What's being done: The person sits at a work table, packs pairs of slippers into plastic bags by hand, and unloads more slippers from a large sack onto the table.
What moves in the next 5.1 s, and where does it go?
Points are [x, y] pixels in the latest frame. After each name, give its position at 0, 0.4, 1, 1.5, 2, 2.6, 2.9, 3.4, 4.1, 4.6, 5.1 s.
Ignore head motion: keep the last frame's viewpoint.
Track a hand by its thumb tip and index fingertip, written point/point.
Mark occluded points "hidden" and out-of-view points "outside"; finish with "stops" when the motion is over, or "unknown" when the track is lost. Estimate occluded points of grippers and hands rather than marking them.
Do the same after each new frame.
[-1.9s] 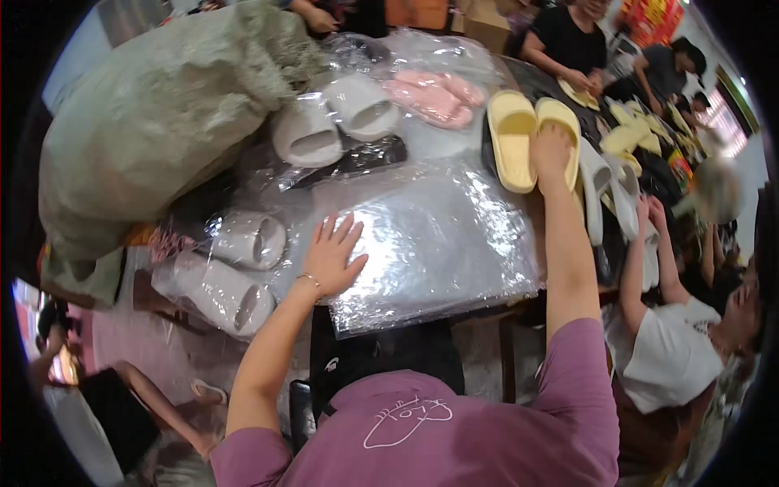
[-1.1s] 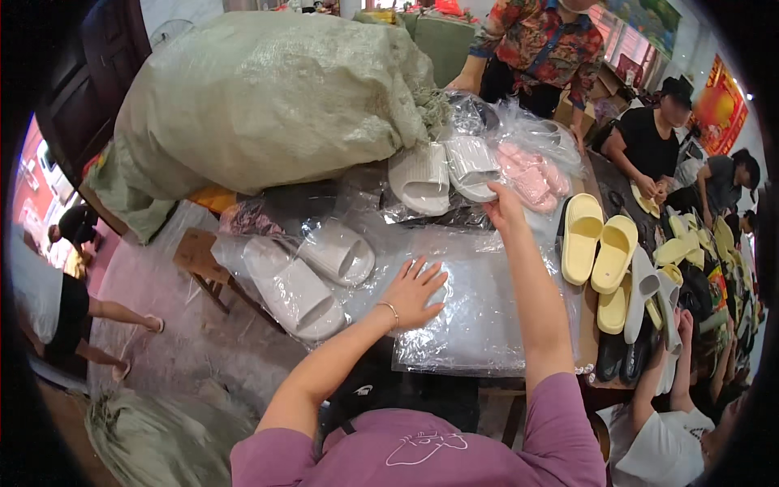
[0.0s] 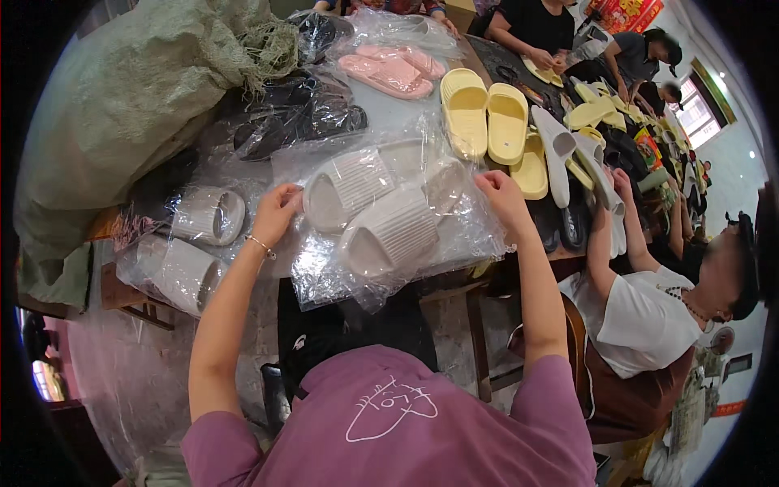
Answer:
pair of light grey ribbed slippers: [383, 205] [364, 202] [365, 199] [361, 201] [414, 196] [387, 180] [408, 194] [423, 189] [556, 142] stops
clear plastic bag: [389, 209] [373, 203] [378, 202] [367, 206] [375, 208] stops
left hand: [302, 196]/[302, 190] [283, 158]/[287, 157] [289, 162]/[273, 159] [312, 227]/[293, 193] [317, 231]/[300, 199] [327, 204]/[319, 171] [320, 202]/[297, 167] [334, 252]/[321, 211] [338, 261]/[323, 213] [239, 251]/[209, 219] [172, 279]/[178, 270]
right hand: [483, 179]/[485, 179] [482, 175]/[478, 183] [426, 197]/[420, 182] [397, 216]/[373, 170] [432, 201]/[416, 185] [400, 181]/[397, 165] [400, 189]/[406, 180] [420, 191]/[423, 175] [563, 128]/[573, 139] [565, 126]/[598, 130] [314, 243]/[309, 212]

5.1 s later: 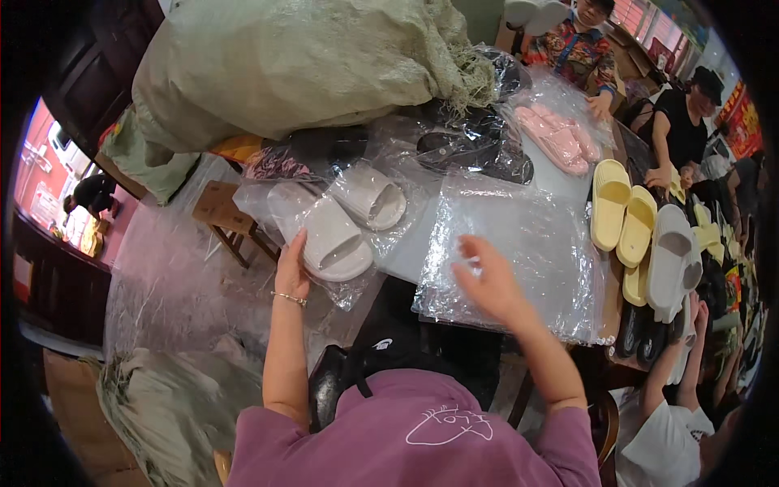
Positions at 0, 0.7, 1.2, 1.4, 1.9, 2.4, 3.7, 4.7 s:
pair of light grey ribbed slippers: [338, 217] [381, 278] [516, 263] [522, 264] [522, 268] [518, 269] [552, 271] [549, 275]
clear plastic bag: [331, 219] [381, 269] [518, 264] [525, 269] [524, 271] [507, 269] stops
left hand: [301, 232]/[307, 227] [300, 273]/[333, 233] [487, 162]/[494, 131] [464, 225]/[468, 191] [468, 260]/[471, 227] [452, 251]/[451, 222] [481, 228]/[485, 200] [429, 269]/[423, 261]
right hand: [462, 269]/[469, 241] [472, 255]/[439, 243] [535, 332]/[532, 322] [585, 322]/[589, 317] [568, 307]/[558, 293] [526, 269]/[524, 248] [556, 268]/[563, 262] [552, 271]/[561, 260]

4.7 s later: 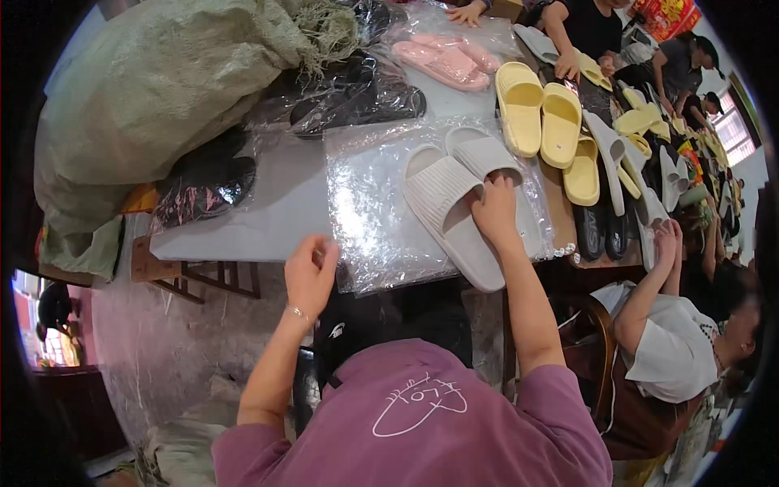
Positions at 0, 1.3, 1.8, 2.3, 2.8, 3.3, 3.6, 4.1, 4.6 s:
pair of light grey ribbed slippers: [472, 205] [466, 211] [467, 226] [482, 222] [454, 226] [432, 196] [463, 198] [623, 140] [617, 154]
clear plastic bag: [426, 207] [428, 204] [425, 209] [426, 203] [397, 206] [403, 200] [412, 201] stops
left hand: [337, 248]/[330, 241] [344, 259]/[347, 258] [329, 266]/[318, 267] [352, 268]/[362, 267] [308, 257]/[301, 254] [355, 196]/[350, 164] [357, 198]/[349, 166] unknown
right hand: [475, 199]/[482, 184] [470, 211]/[472, 202] [470, 222]/[472, 215] [490, 219]/[492, 211] [460, 226]/[462, 217] [433, 188]/[441, 180] [461, 200]/[469, 188] [628, 138]/[634, 141] [607, 132]/[630, 152]

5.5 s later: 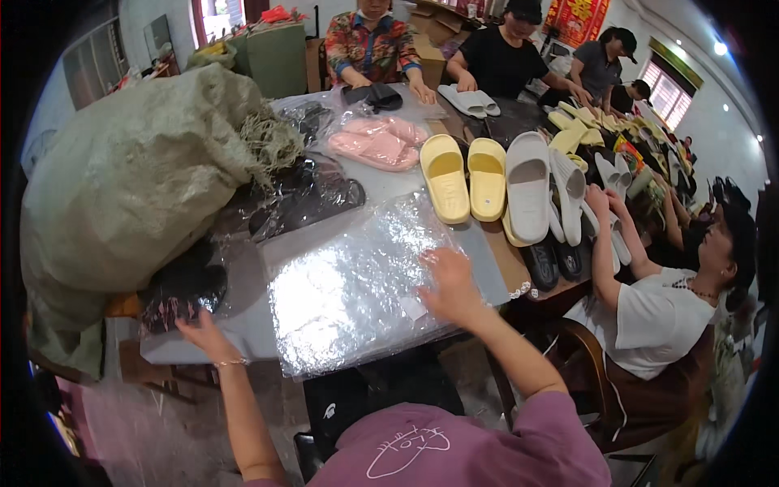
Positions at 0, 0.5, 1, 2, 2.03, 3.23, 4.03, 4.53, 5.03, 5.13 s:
pair of black slippers: [307, 197] [310, 193] [326, 179] [372, 277] [373, 276] [396, 302] [392, 315] [368, 286] [360, 272] [357, 272]
clear plastic bag: [301, 200] [304, 197] [320, 212] [363, 278] [364, 276] [387, 297] [388, 298] [373, 275] stops
left hand: [202, 304]/[197, 295] [277, 216]/[257, 215] [293, 169]/[287, 181] [302, 307]/[299, 302] [306, 308]/[309, 307] [295, 224]/[296, 198] [323, 333]/[301, 306] [287, 307]/[279, 295] [286, 297]/[286, 308] [284, 298]/[285, 309]
right hand: [423, 287]/[426, 254] [393, 319]/[393, 287] [392, 320]/[383, 293] [388, 314]/[381, 287] [388, 315]/[381, 287] [460, 285]/[426, 274] [443, 269]/[461, 276] [451, 189]/[437, 201] [404, 259]/[392, 239] [387, 279]/[370, 245]

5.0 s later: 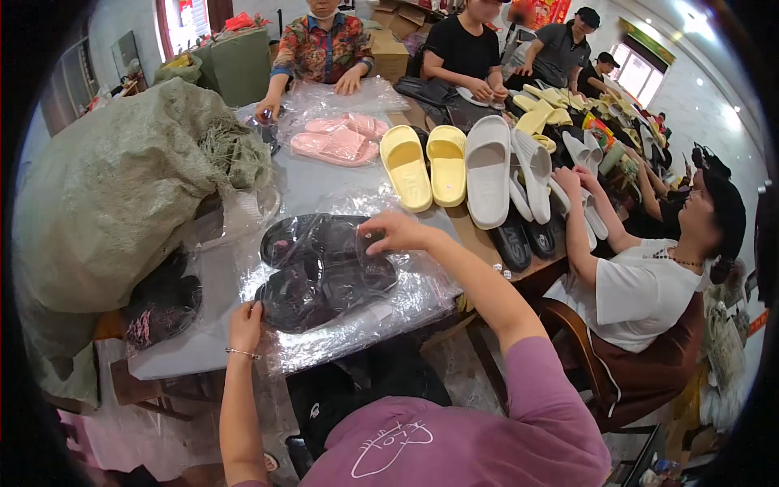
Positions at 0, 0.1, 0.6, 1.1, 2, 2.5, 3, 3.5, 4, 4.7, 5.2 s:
pair of black slippers: [326, 270] [324, 271] [325, 276] [400, 267] [310, 289] [384, 258] [429, 221] [391, 274] [380, 260] [376, 271] [350, 281]
clear plastic bag: [341, 268] [336, 271] [337, 276] [349, 284] [337, 278] [331, 281] [331, 281] [331, 281] [339, 284] [344, 276] [344, 276]
left hand: [258, 303]/[260, 315] [257, 304]/[260, 315] [255, 305]/[260, 316] [246, 308]/[257, 317] [294, 336]/[287, 310] [313, 335]/[284, 299] [302, 310]/[279, 282] [290, 297]/[264, 271] [259, 264]/[260, 272] [280, 319]/[269, 295] unknown
right hand: [367, 254]/[354, 235] [353, 275]/[333, 243] [321, 280]/[315, 261] [404, 263]/[397, 245] [304, 277]/[313, 261] [384, 247]/[393, 244] [429, 225]/[429, 210] [383, 262]/[395, 259] [374, 250]/[389, 250] [367, 260]/[378, 255] [341, 281]/[349, 270]

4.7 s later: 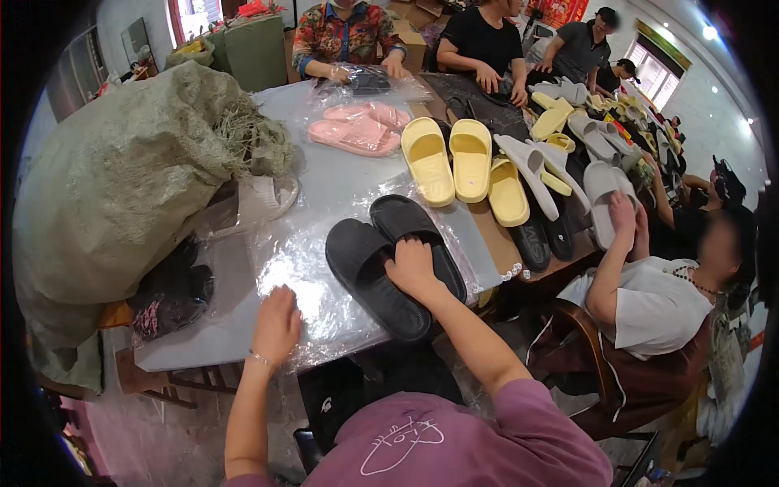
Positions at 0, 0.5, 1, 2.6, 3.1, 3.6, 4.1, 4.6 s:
pair of black slippers: [394, 265] [369, 275] [494, 146] [486, 161] stops
right hand: [386, 255]/[398, 250] [359, 275]/[368, 264] [489, 143]/[500, 142] [501, 391]/[490, 375] [387, 333]/[378, 304] [375, 340]/[362, 309] [393, 347]/[360, 314] [386, 324]/[355, 313]

